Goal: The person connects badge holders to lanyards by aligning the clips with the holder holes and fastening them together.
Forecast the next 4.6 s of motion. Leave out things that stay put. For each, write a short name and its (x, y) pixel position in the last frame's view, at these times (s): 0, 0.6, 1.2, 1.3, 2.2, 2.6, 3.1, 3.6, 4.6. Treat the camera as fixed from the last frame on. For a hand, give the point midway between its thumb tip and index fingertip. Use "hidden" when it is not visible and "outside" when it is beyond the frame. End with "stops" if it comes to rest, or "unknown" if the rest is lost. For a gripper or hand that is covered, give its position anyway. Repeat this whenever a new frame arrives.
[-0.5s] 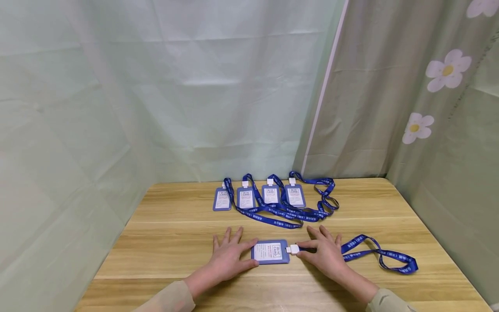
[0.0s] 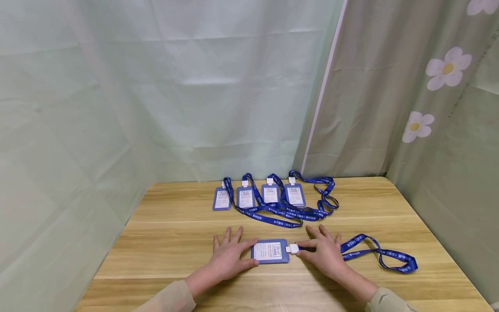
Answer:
blue badge holder with lanyard: (271, 251) (271, 251) (250, 250) (243, 250) (217, 246) (214, 243) (193, 236) (190, 236) (179, 225)
left hand: (250, 252) (249, 252) (229, 250) (222, 249) (200, 249) (197, 248) (177, 246) (174, 256) (175, 243)
right hand: (289, 250) (288, 251) (293, 251) (295, 251) (299, 260) (291, 259) (285, 252) (287, 258) (255, 254)

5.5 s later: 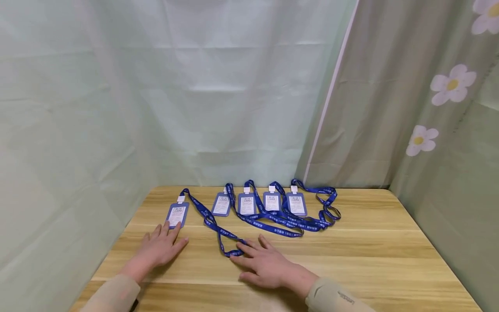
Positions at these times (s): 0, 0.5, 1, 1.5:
blue badge holder with lanyard: (177, 215) (191, 207) (196, 206) (197, 206)
left hand: (174, 232) (187, 220) (192, 219) (190, 218)
right hand: (226, 267) (235, 248) (240, 244) (252, 238)

